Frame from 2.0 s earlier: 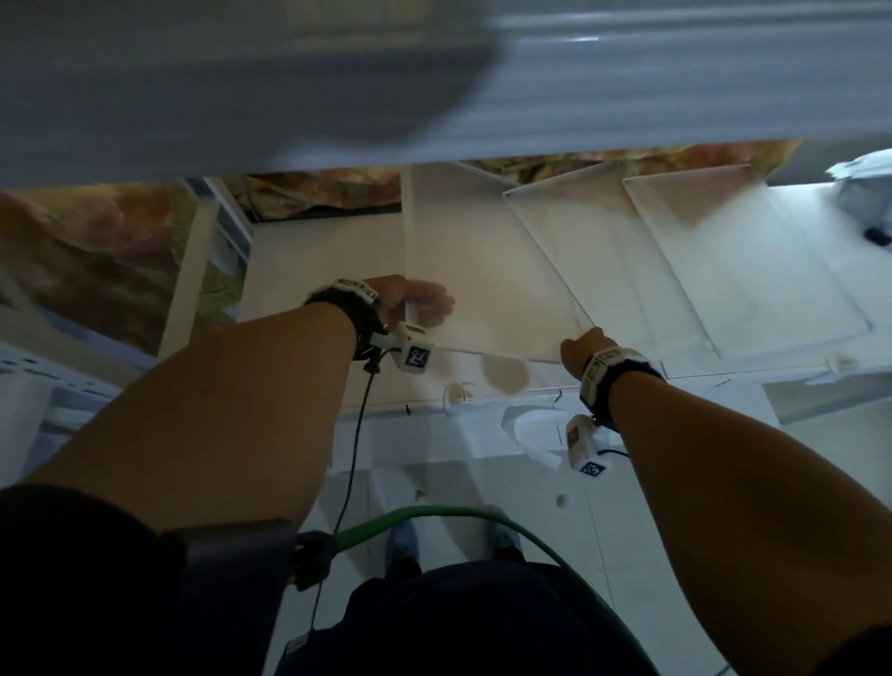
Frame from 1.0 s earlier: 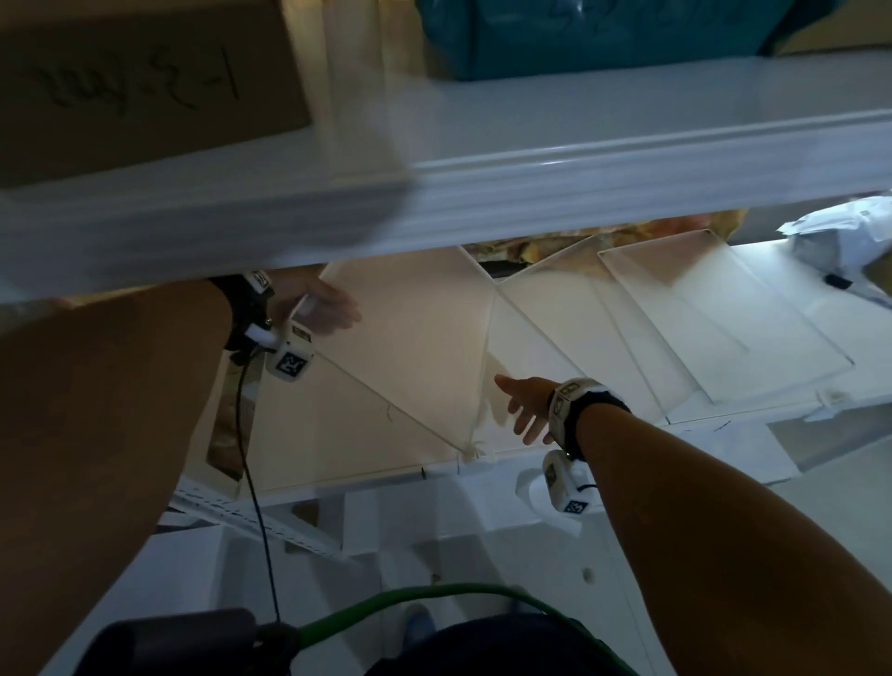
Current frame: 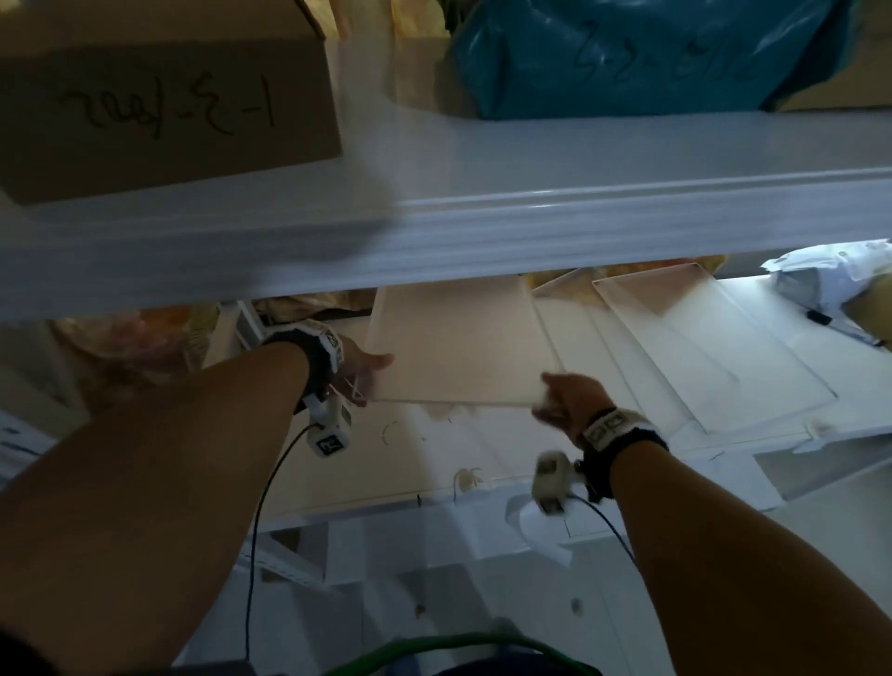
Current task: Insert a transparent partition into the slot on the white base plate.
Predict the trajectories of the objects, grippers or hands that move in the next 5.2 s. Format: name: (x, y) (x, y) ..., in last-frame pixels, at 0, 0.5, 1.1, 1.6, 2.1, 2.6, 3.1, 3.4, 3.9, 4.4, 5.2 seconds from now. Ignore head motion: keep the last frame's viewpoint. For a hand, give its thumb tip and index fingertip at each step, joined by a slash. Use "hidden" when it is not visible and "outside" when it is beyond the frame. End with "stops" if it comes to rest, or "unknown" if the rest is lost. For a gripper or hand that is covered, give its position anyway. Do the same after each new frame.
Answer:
frosted transparent partition: (457, 339) (510, 342) (506, 349) (474, 332) (473, 325) (479, 326) (485, 325) (485, 325) (497, 323) (493, 342) (487, 367)
left hand: (398, 361)/(373, 386) (465, 389)/(454, 431) (450, 421)/(445, 428) (455, 457)/(449, 430) (470, 469)/(452, 422) (470, 470)/(450, 422) (470, 470)/(451, 423) (466, 478)/(451, 425) (489, 489)/(450, 426) (496, 497)/(454, 428) (483, 477)/(453, 420)
right hand: (541, 377)/(544, 386) (488, 404)/(484, 397) (481, 426)/(482, 446) (478, 440)/(477, 453) (481, 449)/(481, 458) (481, 447)/(479, 456) (485, 455)/(484, 470) (470, 475)/(476, 474) (472, 459)/(480, 478) (473, 452)/(480, 458) (472, 451)/(482, 468)

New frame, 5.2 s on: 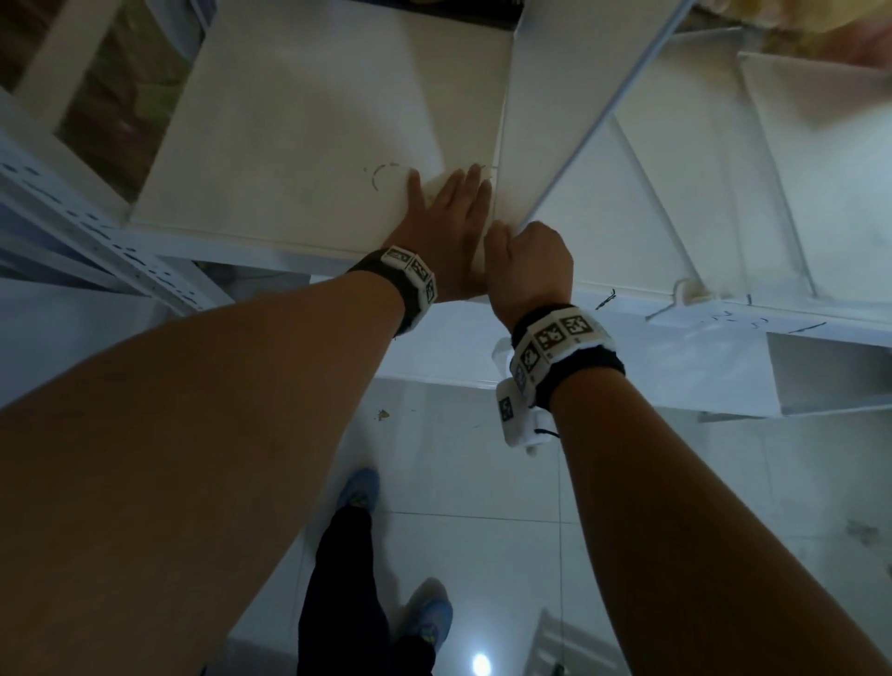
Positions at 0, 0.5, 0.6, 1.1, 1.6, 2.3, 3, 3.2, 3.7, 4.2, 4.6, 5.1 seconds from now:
frosted transparent partition: (574, 70) (609, 82) (606, 86) (585, 81) (549, 86) (540, 82) (536, 97) (552, 81) (533, 116) (525, 137) stops
left hand: (505, 260)/(481, 183) (513, 272)/(486, 186) (513, 272)/(487, 186) (507, 267)/(485, 184) (499, 254)/(484, 184) (502, 275)/(491, 194) (504, 266)/(491, 186) (499, 261)/(492, 196) (491, 265)/(485, 203) (489, 265)/(483, 200) (489, 260)/(482, 199) (487, 270)/(482, 201)
right hand: (502, 216)/(506, 250) (510, 227)/(511, 276) (508, 227)/(511, 276) (501, 224)/(504, 272) (495, 225)/(502, 272) (502, 198)/(497, 236) (503, 198)/(496, 242) (498, 211)/(496, 260) stops

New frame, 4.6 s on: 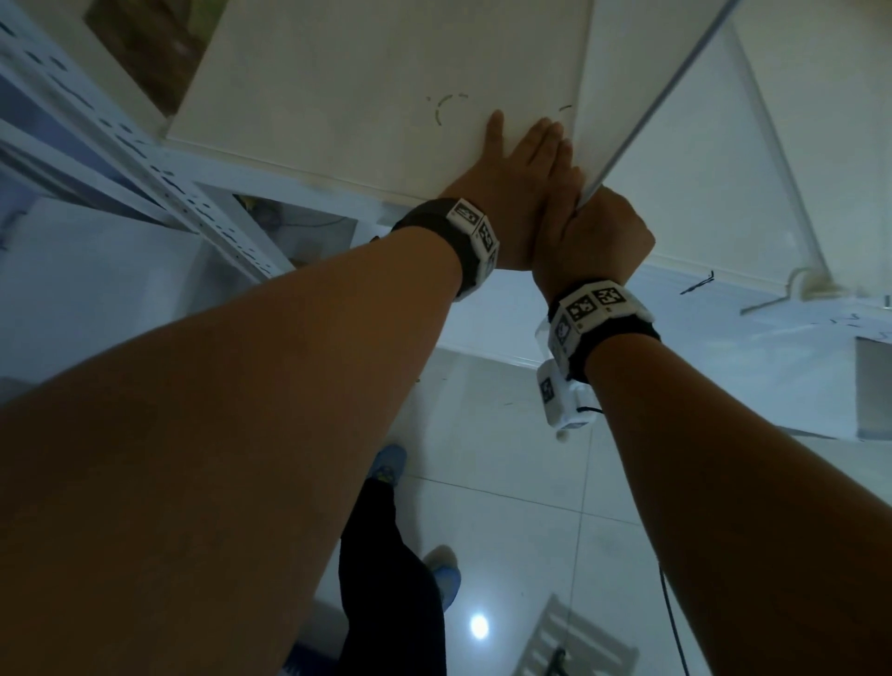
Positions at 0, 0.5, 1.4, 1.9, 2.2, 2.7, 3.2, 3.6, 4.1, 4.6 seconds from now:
frosted transparent partition: (644, 56) (638, 57) (638, 44) (625, 62) (619, 74) (623, 67) (621, 78) (615, 87) (611, 102) (623, 83)
left hand: (561, 221)/(564, 145) (556, 233)/(563, 148) (540, 242)/(563, 160) (532, 242)/(550, 164) (530, 237)/(543, 164) (540, 232)/(551, 178) (555, 247)/(553, 166) (551, 249)/(553, 162) (544, 234)/(549, 159) (552, 235)/(547, 168)
right hand: (578, 168)/(567, 218) (576, 170)/(570, 216) (570, 176)/(562, 215) (565, 182)/(554, 219) (564, 181)/(566, 210) (567, 176)/(566, 217) (568, 180)/(570, 214) (570, 180)/(574, 201) (572, 179)/(566, 209) (572, 176)/(569, 217)

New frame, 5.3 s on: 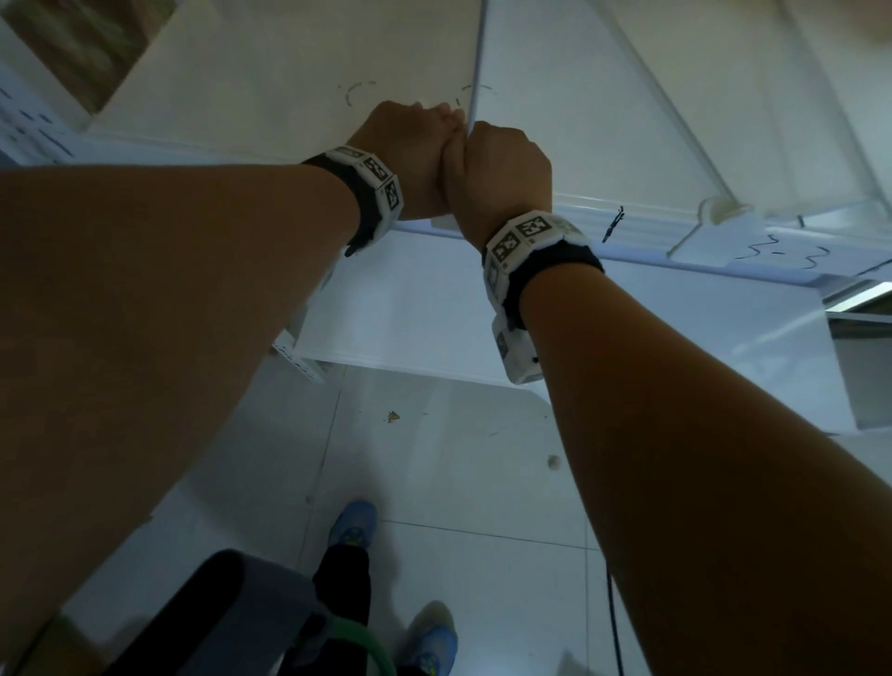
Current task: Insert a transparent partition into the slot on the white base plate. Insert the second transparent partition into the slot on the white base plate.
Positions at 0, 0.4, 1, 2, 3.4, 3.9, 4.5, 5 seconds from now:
frosted transparent partition: (479, 39) (473, 58) (487, 7) outside outside outside outside outside
left hand: (464, 166)/(446, 127) (464, 167)/(435, 151) (440, 185)/(421, 183) (483, 169)/(415, 166) (454, 179)/(474, 212) (434, 181)/(454, 212) (384, 173)/(409, 202) (415, 213)/(431, 238)
right hand: (464, 123)/(469, 161) (467, 125)/(471, 161) (472, 150)/(472, 171) (481, 194)/(457, 223) (478, 184)/(457, 207) (462, 182)/(439, 215) (414, 172)/(396, 200) (447, 198)/(436, 233)

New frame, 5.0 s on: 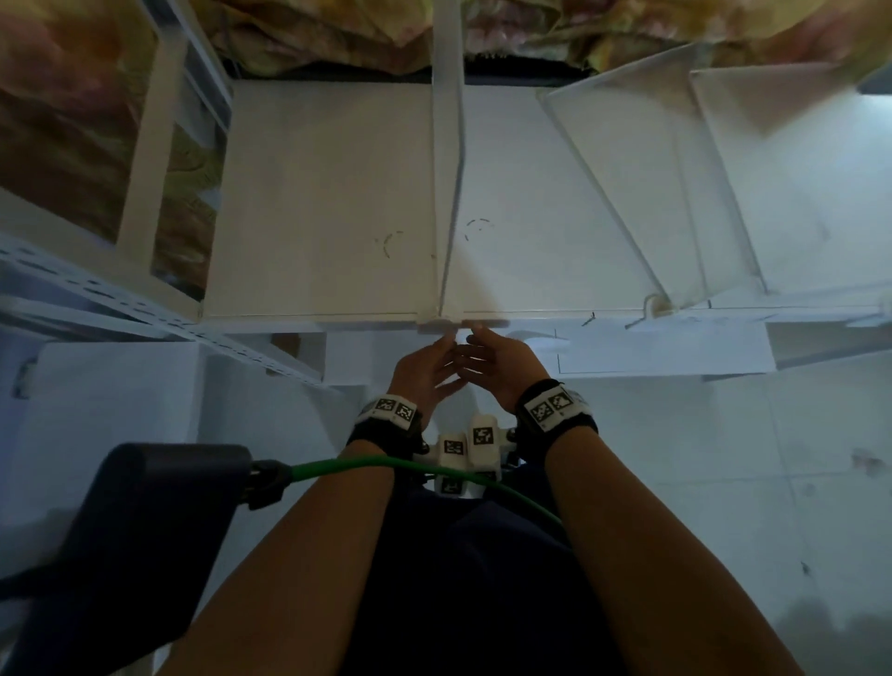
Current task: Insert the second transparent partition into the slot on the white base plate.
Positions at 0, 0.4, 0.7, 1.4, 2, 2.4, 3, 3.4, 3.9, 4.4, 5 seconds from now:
frosted transparent partition: (676, 170) (676, 170) (676, 170) (679, 174) (677, 172) (657, 172) (642, 173) (723, 140) (743, 107) (750, 113) (749, 117)
left hand: (452, 338)/(462, 346) (602, 328)/(600, 330) (682, 336)/(683, 333) (673, 268)/(636, 260) (674, 260)/(668, 264) (648, 252)/(660, 252) (593, 280)/(609, 283) (641, 273)/(640, 278) (652, 330)/(636, 267) (688, 318)/(635, 265) (693, 314)/(634, 240)
right hand: (473, 326)/(464, 341) (621, 329)/(606, 342) (726, 327)/(703, 337) (736, 312)/(715, 302) (718, 299)/(694, 299) (696, 281)/(684, 292) (660, 308)/(649, 318) (697, 310)/(698, 325) (696, 294)/(686, 300) (687, 289)/(685, 302) (694, 281)/(693, 293)

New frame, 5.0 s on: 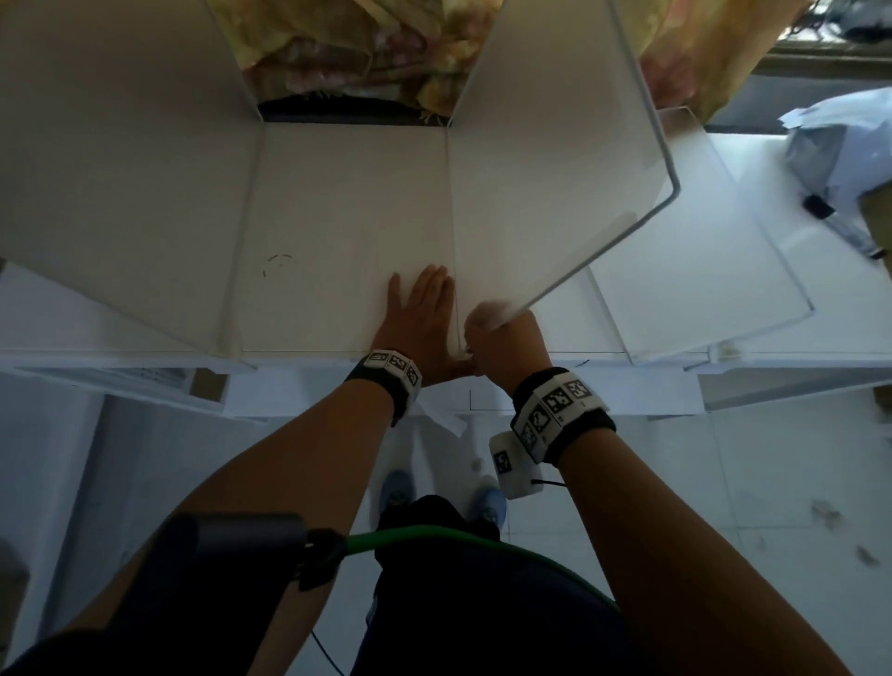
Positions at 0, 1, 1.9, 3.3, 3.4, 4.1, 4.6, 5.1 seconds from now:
frosted transparent partition: (555, 156) (533, 152) (520, 154) (500, 175) (503, 170) (499, 177) (490, 173) (478, 224)
left hand: (485, 359)/(444, 279) (469, 342)/(448, 288) (463, 340)/(451, 289) (462, 327)/(451, 279) stops
right hand: (474, 325)/(470, 338) (471, 321)/(481, 357) (463, 323)/(467, 342) (461, 323)/(472, 353) (460, 322)/(473, 351) (461, 321)/(469, 350) (454, 326)/(464, 349) (461, 320)/(469, 348)

